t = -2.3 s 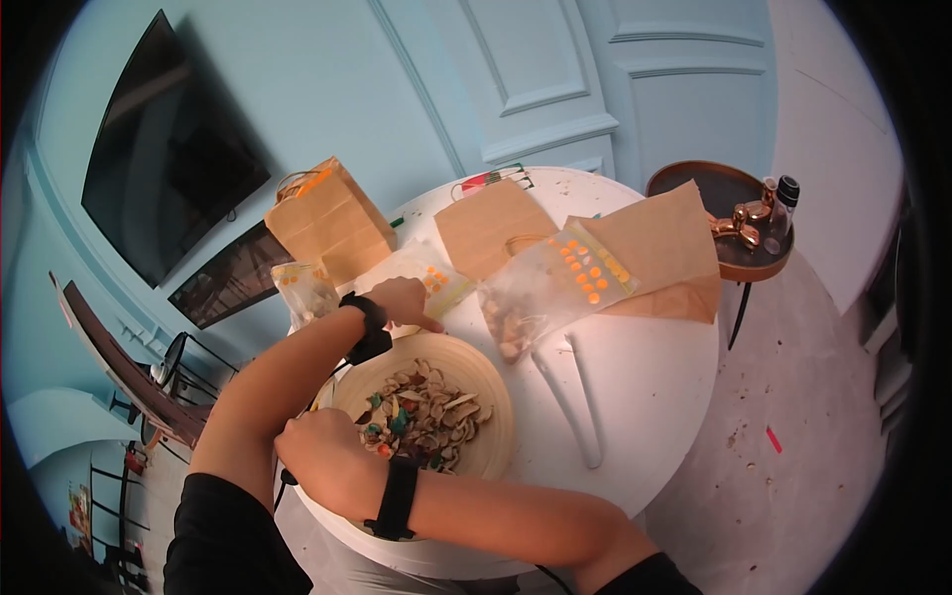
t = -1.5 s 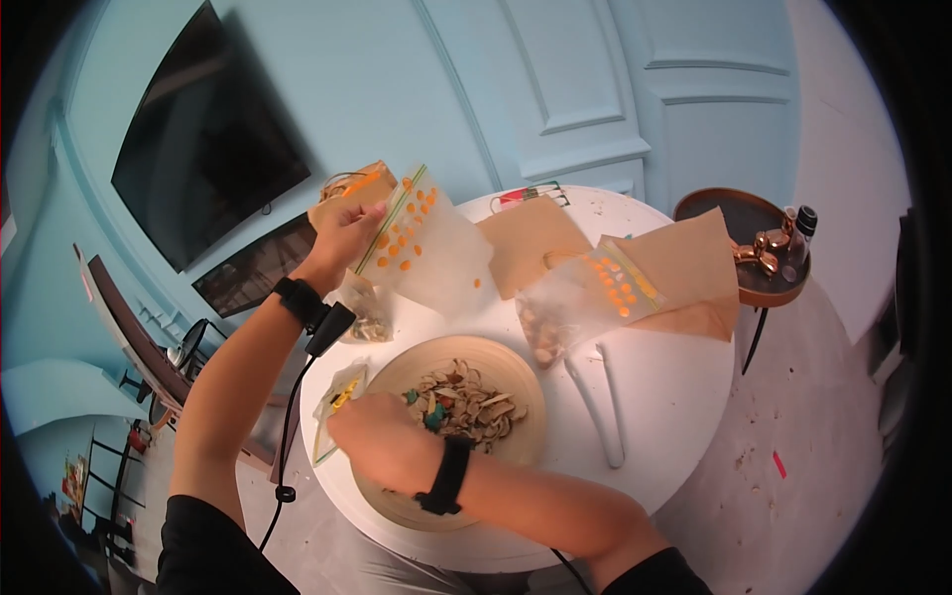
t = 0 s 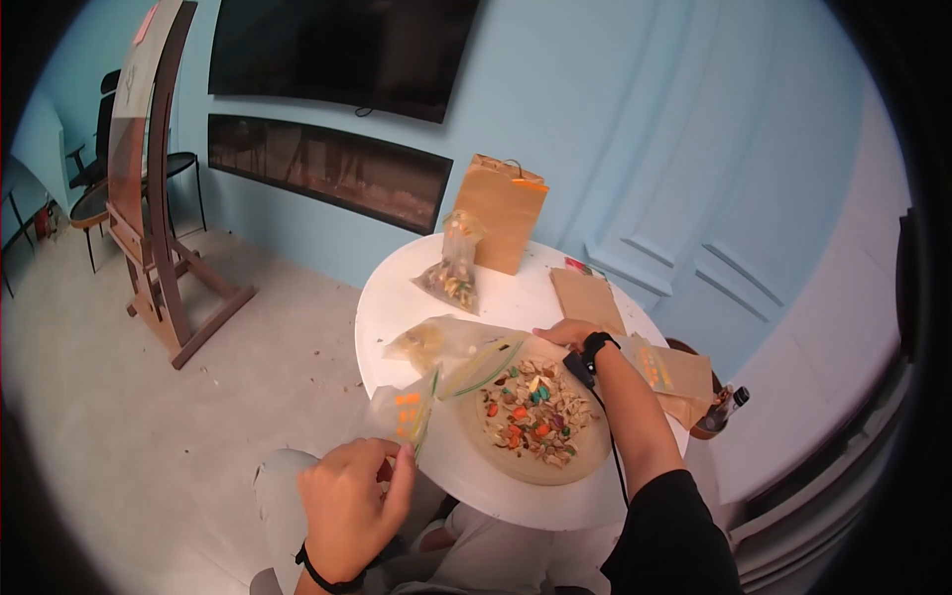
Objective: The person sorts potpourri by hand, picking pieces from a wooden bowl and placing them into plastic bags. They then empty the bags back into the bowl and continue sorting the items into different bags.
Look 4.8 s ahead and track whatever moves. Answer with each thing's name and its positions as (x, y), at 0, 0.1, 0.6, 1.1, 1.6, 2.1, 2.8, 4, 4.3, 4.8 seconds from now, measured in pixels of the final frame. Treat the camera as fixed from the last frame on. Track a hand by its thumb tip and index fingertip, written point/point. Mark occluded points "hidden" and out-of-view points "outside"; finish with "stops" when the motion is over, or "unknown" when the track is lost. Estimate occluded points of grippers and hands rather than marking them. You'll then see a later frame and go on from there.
clear zip bag with orange dots: (399, 412) (391, 409) (375, 391) (378, 395) (407, 444) (435, 441) (454, 435) (442, 441) (450, 453) (430, 423)
left hand: (404, 451)/(394, 461) (392, 445)/(382, 456) (374, 432)/(366, 441) (397, 430)/(390, 435) (462, 452)/(451, 453) (474, 453)/(463, 461) (508, 443)/(500, 445) (484, 426)/(477, 428) (477, 429)/(472, 433) (462, 426)/(454, 430)
right hand: (537, 334)/(556, 350) (534, 335)/(552, 352) (534, 350)/(530, 350) (550, 315)/(546, 317) (468, 439)/(462, 429) (521, 397)/(517, 395) (521, 406)/(524, 401) (511, 441)/(509, 425) (507, 451)/(499, 437) (509, 369)/(513, 355)

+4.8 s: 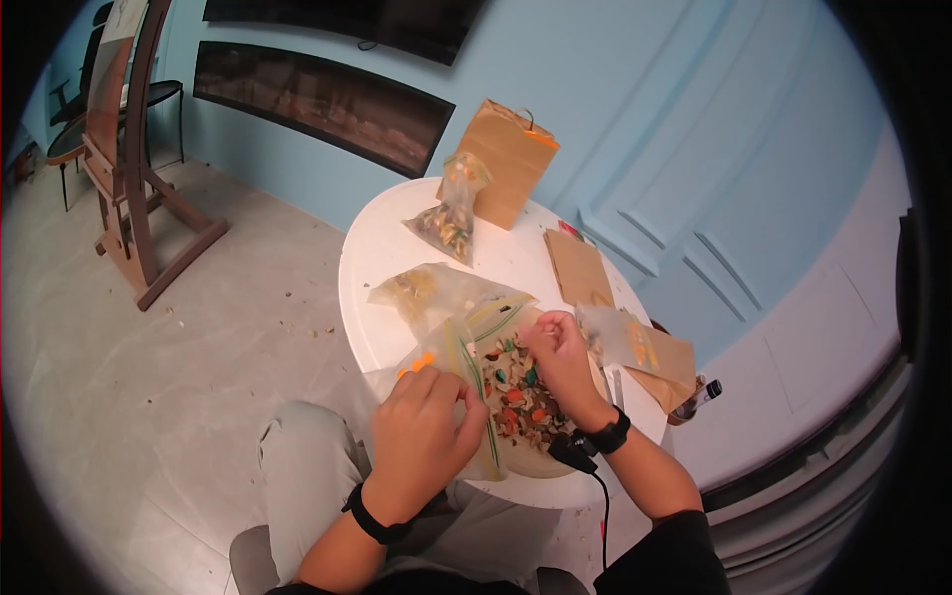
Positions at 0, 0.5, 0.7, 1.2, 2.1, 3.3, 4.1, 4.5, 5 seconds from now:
clear zip bag with orange dots: (434, 390) (431, 380) (417, 375) (426, 367) (498, 328) (481, 342) (465, 310) (462, 308) (464, 294)
zip bag with yellow potpourri pieces: (451, 302) (472, 269) (542, 253) (574, 269) (576, 294) stops
wooden bowl of potpourri: (533, 393) (533, 393) (533, 393) (533, 393) (516, 376) (518, 357) stops
left hand: (470, 395)/(462, 399) (468, 392)/(460, 396) (452, 385)/(446, 388) (450, 380)/(446, 383) (475, 359)/(466, 355) (467, 344)/(480, 334) (494, 385)/(478, 330) (483, 397)/(483, 324) (492, 386)/(494, 300)
right hand: (518, 332)/(520, 316) (527, 226)/(523, 232) (582, 204)/(576, 209) (608, 262)/(600, 268) (588, 402)/(575, 416) (513, 346)/(515, 366) (548, 335)/(545, 332) (546, 331)/(544, 328) (538, 314)/(532, 309)

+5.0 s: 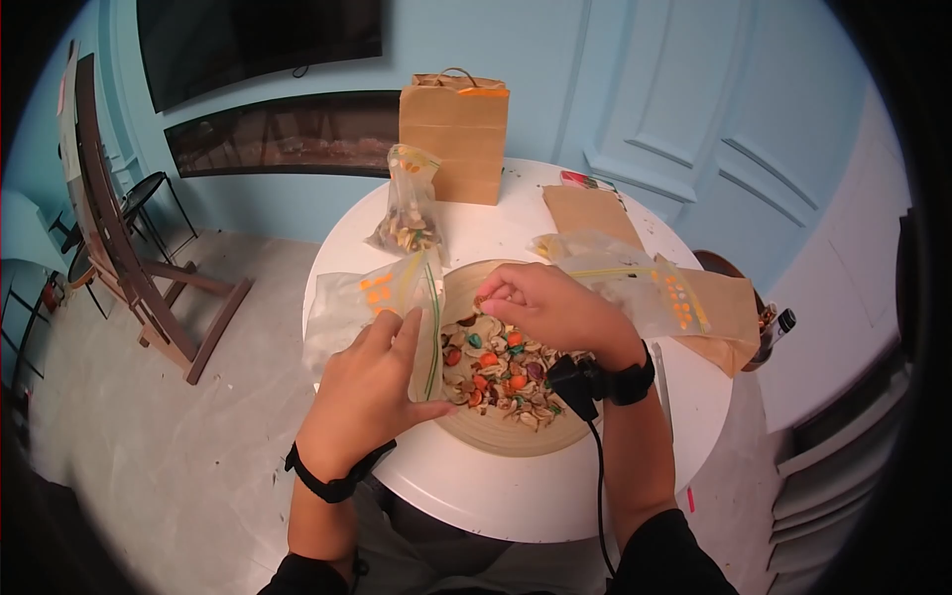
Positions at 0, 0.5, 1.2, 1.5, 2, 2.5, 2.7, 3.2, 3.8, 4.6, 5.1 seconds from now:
clear zip bag with orange dots: (375, 312) (375, 303) (371, 295) (367, 296) (358, 299) (363, 299) (370, 297) (362, 298) (374, 302) hidden hidden
left hand: (445, 413)/(415, 309) (438, 401)/(402, 298) (436, 392)/(402, 295) (435, 386)/(400, 292) (443, 384)/(404, 290) (446, 388)/(409, 294) (455, 388)/(417, 289) (452, 379)/(409, 284) (462, 383)/(423, 288) unknown
right hand: (485, 310)/(485, 302) (481, 364)/(477, 354) (456, 323)/(452, 311) (434, 315)/(436, 300) (507, 400)/(508, 385) (496, 350)/(493, 327) (450, 335)/(447, 314) (520, 364)/(517, 351) (482, 320)/(478, 304) (520, 348)/(511, 337) (519, 350)/(518, 343)

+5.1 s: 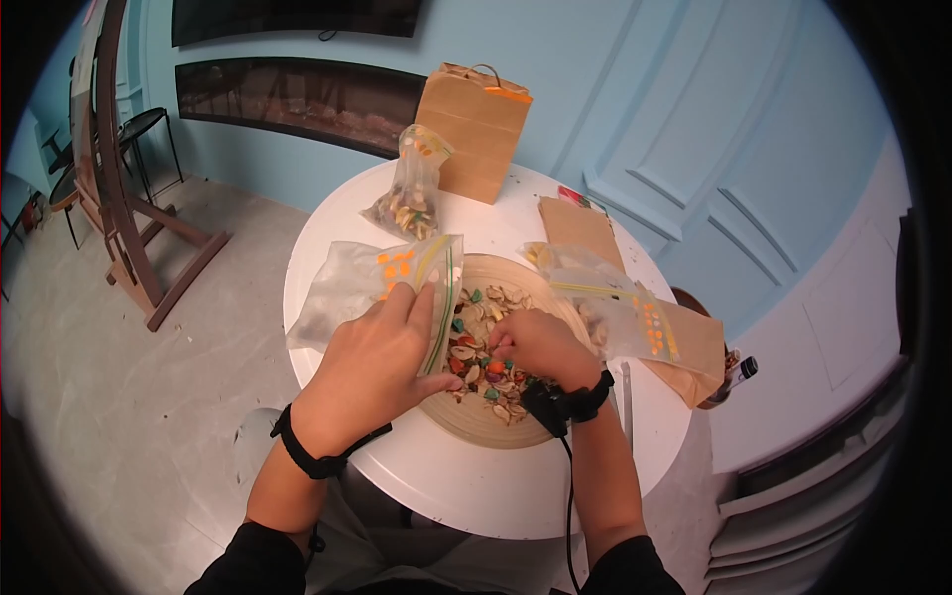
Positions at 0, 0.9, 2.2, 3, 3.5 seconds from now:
right hand: (501, 355)/(501, 347) (489, 384)/(488, 368) (535, 365)/(534, 357) (481, 327)/(475, 316) (516, 389)/(516, 378)

